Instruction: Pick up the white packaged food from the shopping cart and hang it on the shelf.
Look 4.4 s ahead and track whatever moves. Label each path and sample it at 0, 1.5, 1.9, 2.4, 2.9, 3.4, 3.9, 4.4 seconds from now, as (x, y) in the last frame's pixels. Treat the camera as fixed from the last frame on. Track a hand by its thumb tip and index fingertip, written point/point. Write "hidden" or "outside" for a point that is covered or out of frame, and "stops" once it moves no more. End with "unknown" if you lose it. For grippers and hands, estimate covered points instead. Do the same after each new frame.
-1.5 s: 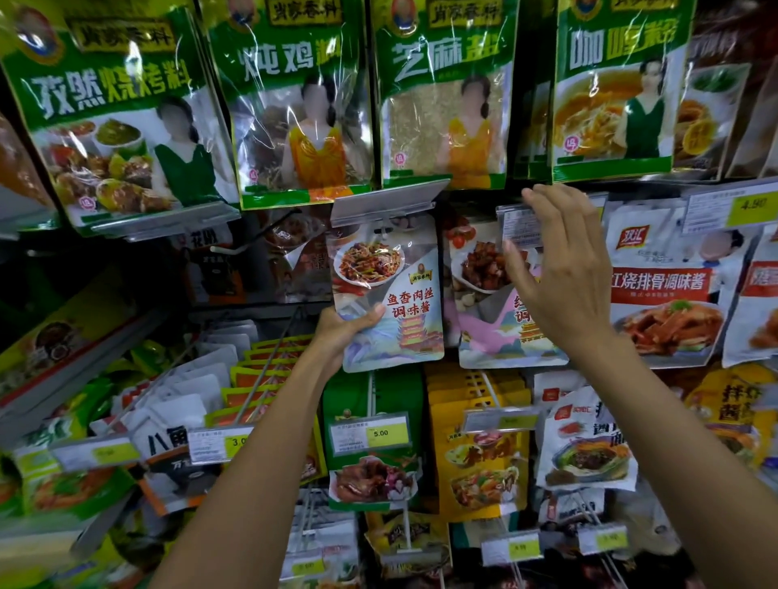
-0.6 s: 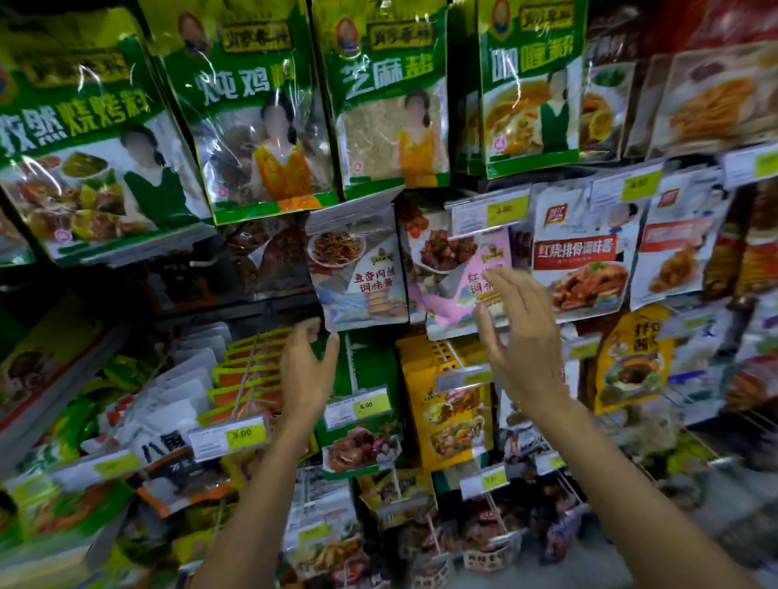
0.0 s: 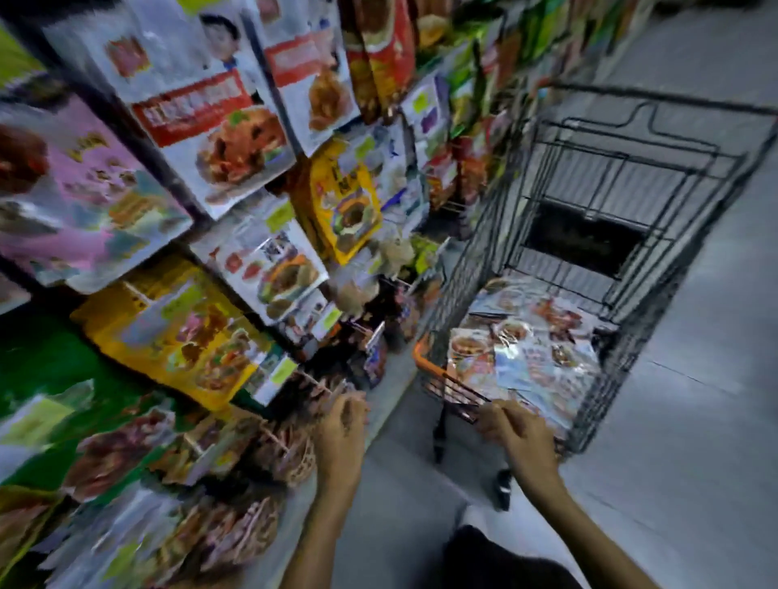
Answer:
white and blue sauce packet: (520, 355) (519, 347) (532, 304) (507, 308) (498, 312) (494, 310) (488, 266) (378, 236)
white and blue sauce packet: (569, 374) (569, 374) (569, 374) (556, 376) (548, 391) (544, 378) (562, 319) (480, 233)
left hand: (353, 403)/(367, 405) (453, 284)/(450, 286) (495, 280)/(487, 273) (500, 317)/(502, 316) (492, 318)/(491, 318) (488, 322)/(487, 318) (485, 275)/(481, 275) (380, 244)/(370, 233)
right hand: (490, 407)/(480, 424) (524, 366)/(531, 372) (536, 332)/(540, 333) (552, 354)/(554, 358) (537, 378)/(573, 397) (539, 367)/(544, 373) (563, 314)/(565, 316) (498, 233)/(496, 241)

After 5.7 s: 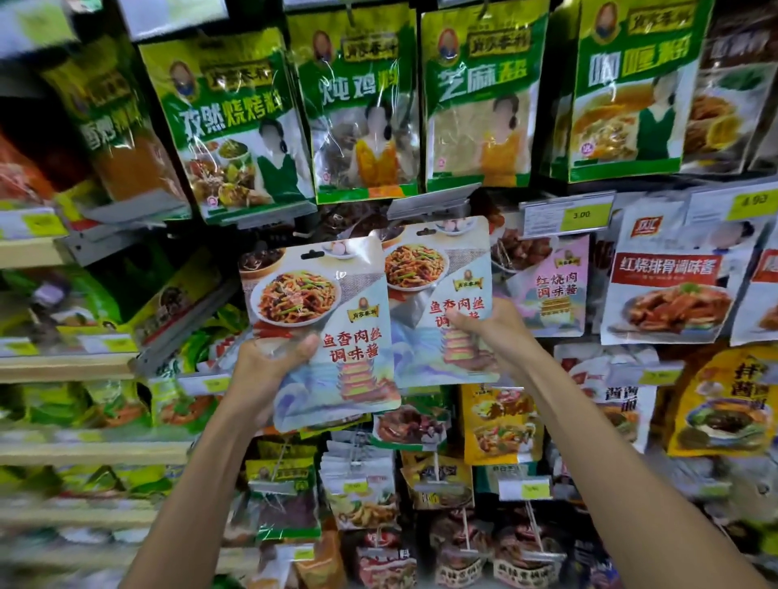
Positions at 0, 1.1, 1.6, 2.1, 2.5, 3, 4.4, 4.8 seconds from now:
white and blue sauce packet: (323, 333) (351, 335) (420, 305) (425, 288) (424, 275) (420, 270) hidden hidden
white and blue sauce packet: (440, 301) (431, 270) hidden hidden hidden hidden hidden hidden
left hand: (317, 342)/(319, 345) (346, 341)/(344, 348) (413, 312)/(413, 322) (423, 295)/(421, 295) (419, 279)/(415, 278) (407, 295)/(386, 307) outside outside
right hand: (444, 310)/(451, 310) (456, 278)/(453, 289) (542, 223)/(546, 195) (534, 220)/(552, 188) (533, 221)/(551, 189) (549, 228)/(566, 196) outside outside

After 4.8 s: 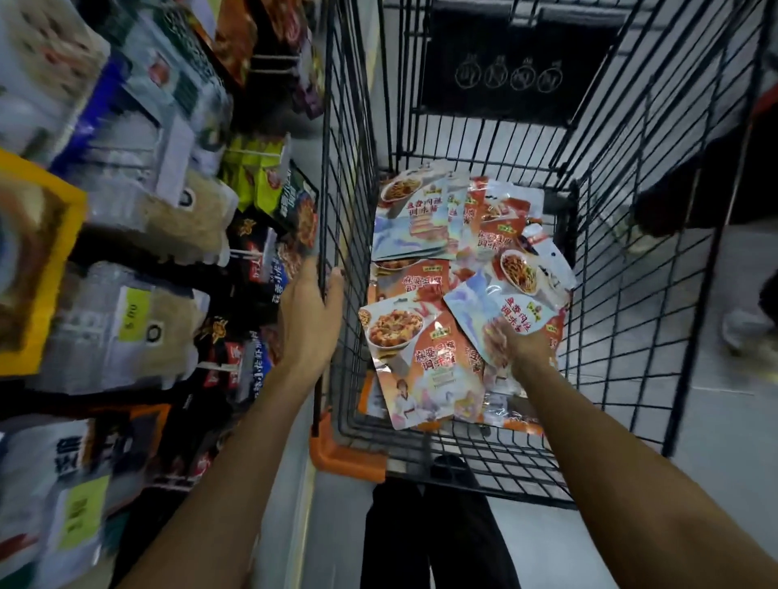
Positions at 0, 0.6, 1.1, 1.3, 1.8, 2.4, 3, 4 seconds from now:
white and blue sauce packet: (507, 301) (518, 290) (477, 257) (402, 234) (277, 164) (283, 167) (286, 182) (312, 292)
white and blue sauce packet: (411, 215) (411, 215) (411, 215) (411, 215) (411, 215) (408, 205) (411, 211) (472, 323)
left hand: (333, 267)/(320, 256) (330, 265)/(326, 261) (409, 219)/(394, 205) (386, 226)/(384, 207) (259, 153)/(257, 149) (266, 167)/(272, 153) (267, 181)/(271, 165) (303, 303)/(305, 293)
right hand: (494, 322)/(496, 335) (505, 312)/(505, 312) (497, 306)/(496, 287) (432, 274)/(434, 250) (447, 210)/(454, 211) (432, 214)/(443, 213) (419, 226)/(424, 225) (470, 322)/(483, 331)

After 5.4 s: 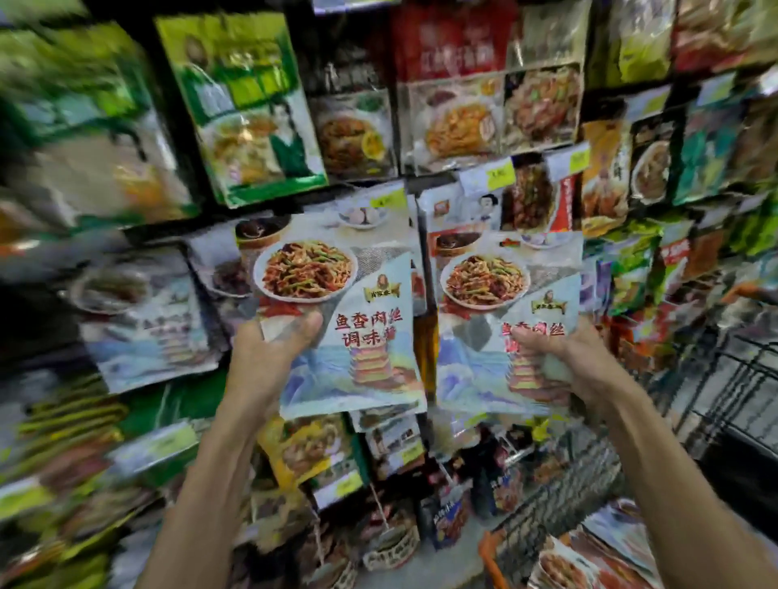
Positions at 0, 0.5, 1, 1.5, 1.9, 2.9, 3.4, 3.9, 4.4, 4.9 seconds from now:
white and blue sauce packet: (334, 312) (117, 370) (142, 369) (145, 345) (146, 341) (146, 327) (92, 304) hidden hidden hidden
white and blue sauce packet: (508, 322) (299, 306) (263, 314) (257, 312) (263, 318) (235, 341) (186, 369) (146, 356) (155, 341) (156, 326)
left hand: (321, 313)/(315, 319) (83, 377)/(87, 392) (120, 372)/(130, 372) (129, 350)/(132, 350) (130, 347)/(134, 349) (118, 345)/(98, 344) (150, 362)/(152, 353) (108, 348)/(117, 348) (123, 329)/(120, 324) (130, 316)/(122, 317)
right hand: (511, 332)/(526, 334) (293, 316)/(308, 307) (260, 326)/(267, 314) (251, 324)/(257, 310) (255, 332)/(263, 316) (226, 352)/(238, 335) (167, 378)/(188, 356) (209, 239)/(208, 208) (216, 247)/(222, 216) (212, 250)/(221, 214)

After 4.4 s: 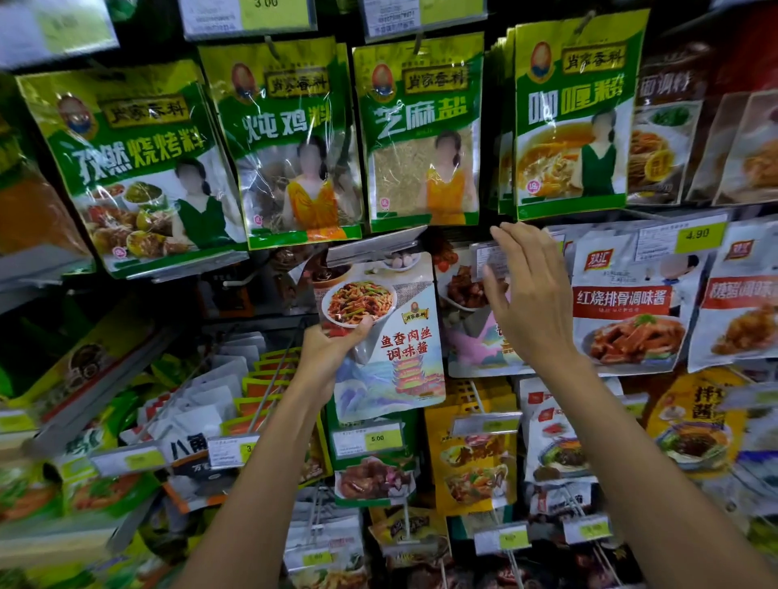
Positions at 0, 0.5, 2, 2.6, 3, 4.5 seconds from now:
white and blue sauce packet: (383, 336) (378, 321) hidden hidden hidden hidden
left hand: (371, 321)/(364, 315) (370, 309)/(358, 307) outside outside outside outside
right hand: (491, 259)/(504, 228) (486, 262)/(502, 226) outside outside outside outside

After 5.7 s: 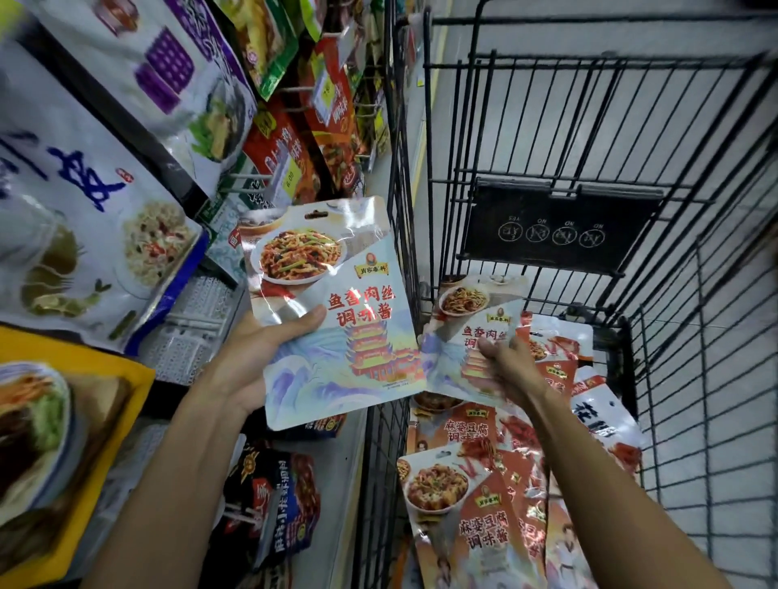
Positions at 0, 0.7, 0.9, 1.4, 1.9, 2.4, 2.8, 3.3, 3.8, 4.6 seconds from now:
white and blue sauce packet: (333, 312) outside hidden hidden hidden hidden hidden hidden hidden hidden
white and blue sauce packet: (474, 336) (617, 306) hidden hidden hidden hidden hidden hidden hidden hidden
right hand: (479, 341)/(479, 345) (699, 352)/(635, 349) unknown

